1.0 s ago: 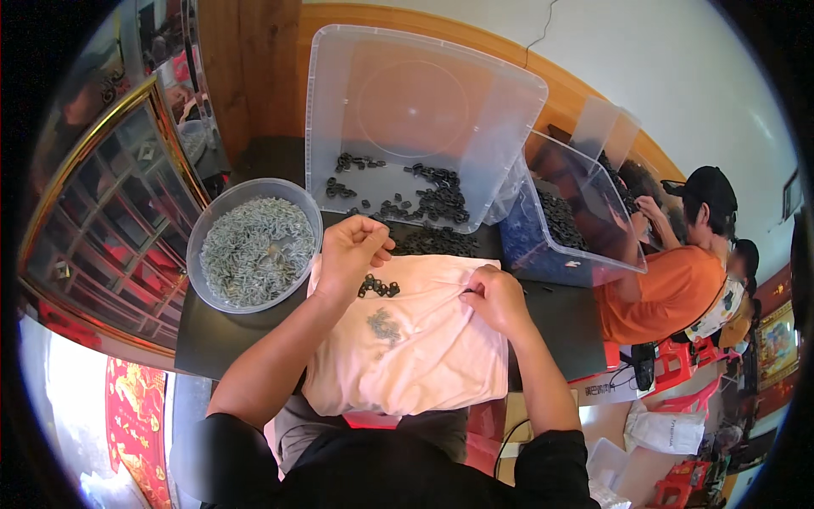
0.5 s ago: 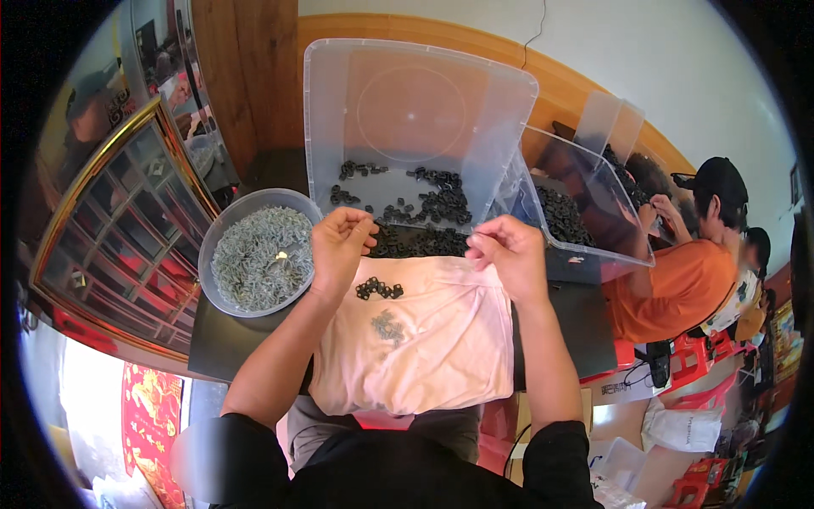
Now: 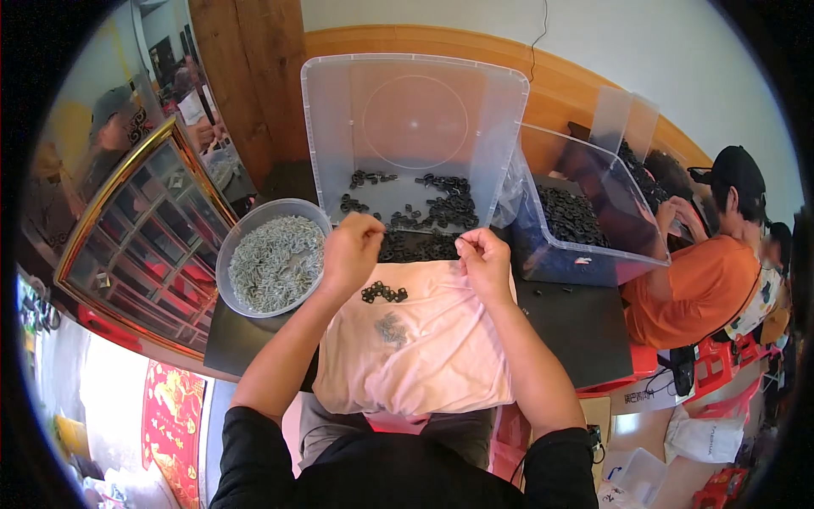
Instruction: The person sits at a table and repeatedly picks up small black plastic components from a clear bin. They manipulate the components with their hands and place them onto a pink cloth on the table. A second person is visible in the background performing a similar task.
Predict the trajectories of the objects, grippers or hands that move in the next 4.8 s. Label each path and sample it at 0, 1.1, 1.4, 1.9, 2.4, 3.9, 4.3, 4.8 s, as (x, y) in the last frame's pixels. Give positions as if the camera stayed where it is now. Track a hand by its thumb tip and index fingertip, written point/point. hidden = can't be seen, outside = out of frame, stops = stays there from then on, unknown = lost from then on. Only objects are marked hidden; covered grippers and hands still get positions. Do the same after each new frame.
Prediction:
thin metal pin: (455, 237) (449, 236) (445, 236) (424, 257) (424, 262) (421, 263) (424, 262) (432, 258)
left hand: (376, 234)/(380, 230) (372, 229)/(373, 227) (375, 229)/(375, 223) (411, 263)/(411, 257) (416, 263)/(418, 262) (414, 264)/(412, 267) (414, 262)/(414, 262) (417, 249)/(414, 238)
right hand: (456, 243)/(459, 246) (452, 242)/(458, 244) (451, 240)/(455, 243) (429, 259)/(430, 259) (427, 264)/(430, 267) (426, 265)/(431, 270) (425, 265)/(429, 272) (437, 254)/(440, 259)

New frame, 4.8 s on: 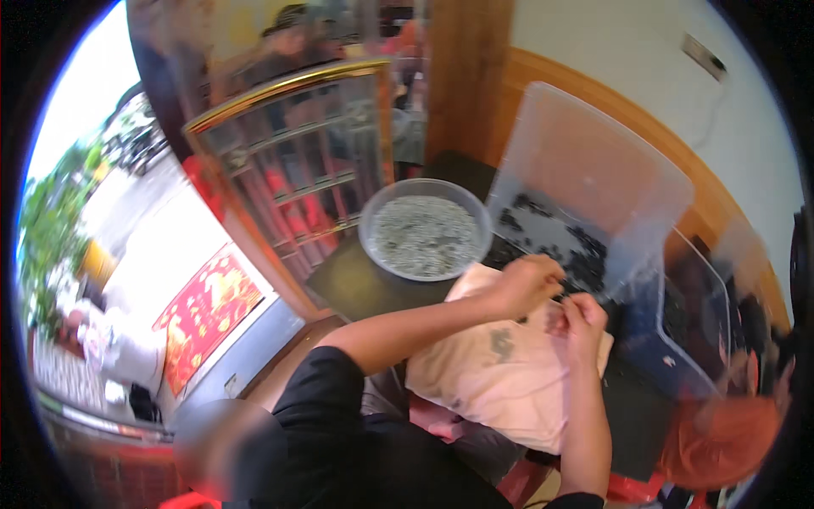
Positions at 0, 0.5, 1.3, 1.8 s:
left hand: (556, 287)/(558, 276) (553, 287)/(557, 276) (497, 251)/(500, 247) (508, 253)/(510, 245)

